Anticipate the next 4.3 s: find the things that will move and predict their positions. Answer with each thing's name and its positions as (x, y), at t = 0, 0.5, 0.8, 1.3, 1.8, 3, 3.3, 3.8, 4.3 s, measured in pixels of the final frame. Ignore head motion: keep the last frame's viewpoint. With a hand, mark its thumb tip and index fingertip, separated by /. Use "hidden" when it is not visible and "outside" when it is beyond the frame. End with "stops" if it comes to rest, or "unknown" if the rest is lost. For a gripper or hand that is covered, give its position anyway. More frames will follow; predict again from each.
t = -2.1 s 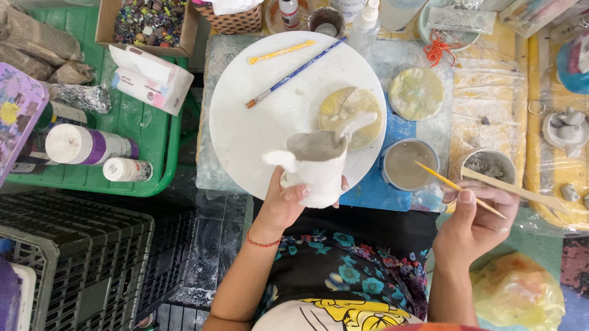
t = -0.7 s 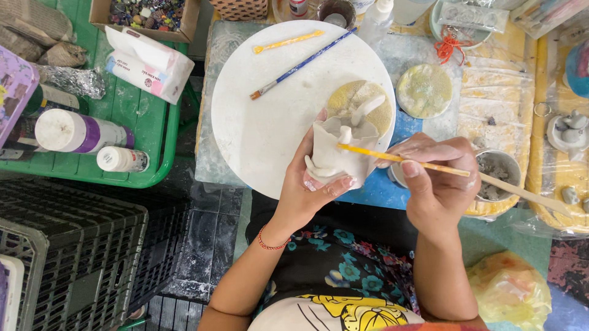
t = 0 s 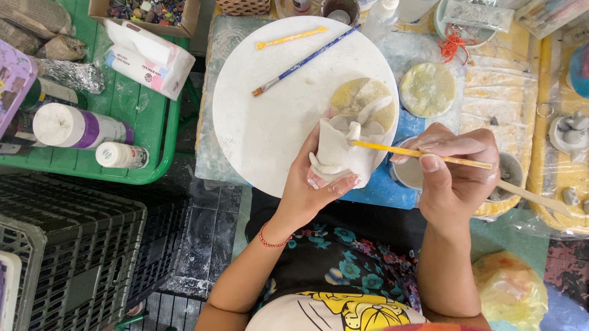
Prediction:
white clay cup with ears: (346, 149) (346, 147) (352, 151) (306, 146) (310, 135) (314, 173) (317, 178) (324, 187) (327, 174)
yellow pointed sculpting tool: (421, 154) (472, 175) (454, 178) (448, 178) (461, 149) (398, 185) (410, 184) (412, 189) hidden
left hand: (358, 181)/(331, 115) (366, 186)/(325, 112) (371, 176)/(325, 117) (331, 172)/(277, 120) (339, 157)/(280, 119) (288, 198)/(333, 142) (290, 201)/(343, 163) (294, 209)/(353, 148) (299, 188)/(351, 167)
right hand: (426, 153)/(434, 154) (478, 173)/(487, 169) (450, 176)/(455, 180) (452, 175)/(456, 176) (451, 132)/(453, 132) (379, 155)/(392, 155) (379, 166)/(391, 154) (387, 169)/(387, 157) (450, 164)/(435, 152)

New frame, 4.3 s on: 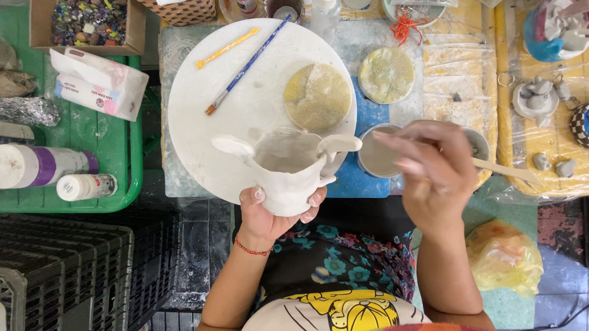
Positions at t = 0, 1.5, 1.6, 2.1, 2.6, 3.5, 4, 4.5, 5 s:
white clay cup with ears: (288, 171) (292, 179) (292, 179) (288, 174) (288, 172) (286, 169) (308, 163) (318, 154) (320, 151)
yellow pointed sculpting tool: hidden (413, 172) (412, 172) (398, 175) (378, 166) (403, 155) (421, 151) (453, 172) (407, 218)
left hand: (259, 191)/(314, 160) (266, 203)/(315, 157) (265, 204)/(310, 151) (263, 197)/(313, 161) (267, 196)/(306, 157) (267, 190)/(300, 150) (318, 196)/(295, 136) (338, 188)/(300, 126) (351, 178)/(295, 136)
right hand: (400, 146)/(386, 134) (367, 157)/(390, 156) (367, 157)/(389, 157) (355, 153)/(376, 154) (341, 151)/(356, 149) (367, 142)/(381, 144) (391, 144)/(409, 153) (428, 152)/(440, 163) (391, 207)/(415, 209)

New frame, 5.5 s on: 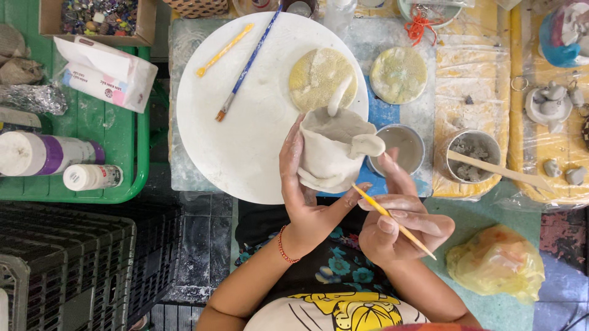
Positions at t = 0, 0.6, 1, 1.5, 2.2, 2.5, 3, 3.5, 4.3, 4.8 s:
white clay cup with ears: (332, 150) (337, 153) (340, 160) (334, 171) (328, 181) (327, 181) (326, 180) (326, 184) (318, 192) (318, 192)
yellow pointed sculpting tool: (394, 222) (396, 216) (418, 204) (411, 215) (398, 217) (394, 217) (394, 218) (396, 221) (413, 223) (414, 219)
left hand: (363, 189)/(300, 139) (303, 176)/(291, 132) (336, 200)/(284, 123) (351, 211)/(284, 123) (360, 223)/(259, 152) (358, 224)/(256, 150) (357, 224)/(256, 150) (359, 227)/(255, 161) (360, 214)/(242, 185) (358, 214)/(240, 184)
right hand: (389, 217)/(408, 213) (398, 217)/(413, 209) (423, 203)/(427, 196) (412, 216)/(415, 203) (394, 212)/(405, 207) (387, 210)/(400, 208) (391, 212)/(404, 208) (399, 220)/(406, 212) (403, 212)/(412, 212) (406, 209)/(409, 210)

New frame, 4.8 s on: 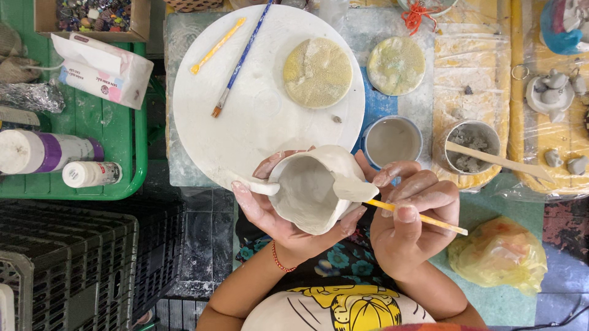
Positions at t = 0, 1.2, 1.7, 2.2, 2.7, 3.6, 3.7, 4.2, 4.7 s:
white clay cup with ears: (315, 188) (314, 187) (314, 186) (311, 184) (315, 183) (297, 148) (297, 144) (294, 137) (296, 138)
yellow pointed sculpting tool: (412, 216) (411, 213) (406, 211) (403, 203) (413, 195) (444, 147) (435, 147) (389, 136) (384, 136)
left hand: (356, 211)/(235, 181) (357, 214)/(228, 191) (354, 210)/(233, 189) (355, 211)/(231, 179) (358, 219)/(238, 175) (325, 181)/(224, 124) (323, 178)/(228, 118) (322, 168)/(229, 113) (322, 168)/(230, 114)
right hand: (404, 205)/(407, 207) (403, 202)/(406, 208) (403, 201)/(404, 209) (398, 200)/(401, 200) (395, 191)/(405, 192) (430, 137)/(440, 144) (418, 140)/(425, 141) (378, 124)/(386, 130) (371, 125)/(373, 132)

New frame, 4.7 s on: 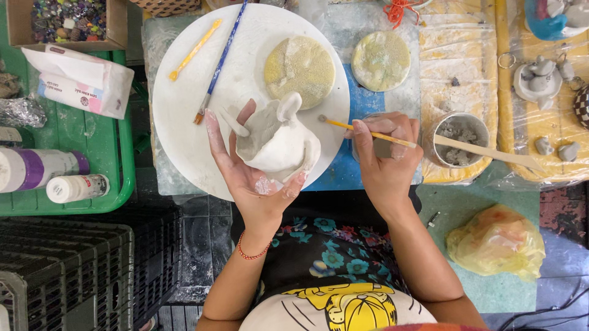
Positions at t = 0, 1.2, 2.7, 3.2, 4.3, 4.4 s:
white clay cup with ears: (278, 142) (277, 142) (277, 142) (280, 141) (291, 156) (292, 155)
yellow pointed sculpting tool: (371, 133) (383, 145) (364, 155) (422, 155) (354, 190) (354, 188)
left hand: (307, 172)/(209, 120) (306, 171)/(207, 120) (307, 171)/(210, 121) (309, 173)/(212, 119) (311, 195)/(237, 109) (310, 196)/(238, 109)
right hand: (358, 122)/(359, 130) (370, 128)/(375, 140) (355, 151)/(365, 155) (411, 143)/(415, 152) (339, 189)/(365, 191) (340, 189)/(365, 191)

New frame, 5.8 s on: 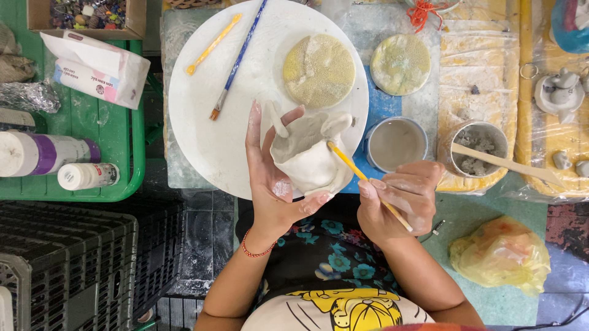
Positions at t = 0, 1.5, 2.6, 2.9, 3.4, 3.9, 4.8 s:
white clay cup with ears: (310, 154) (308, 157) (320, 159) stops
yellow pointed sculpting tool: (369, 186) (392, 186) (432, 171) (444, 171) (453, 182) (398, 191) (411, 197)
left hand: (327, 193)/(255, 105) (318, 195)/(258, 100) (339, 199)/(267, 109) (333, 198)/(269, 104) (341, 207)/(269, 111) (338, 207)/(271, 108) (337, 203)/(271, 108)
right hand: (362, 178)/(378, 188) (385, 177)/(405, 184) (427, 164)/(432, 167) (443, 162)/(441, 170) (459, 176)/(461, 179) (412, 187)/(412, 188) (420, 194)/(426, 192)

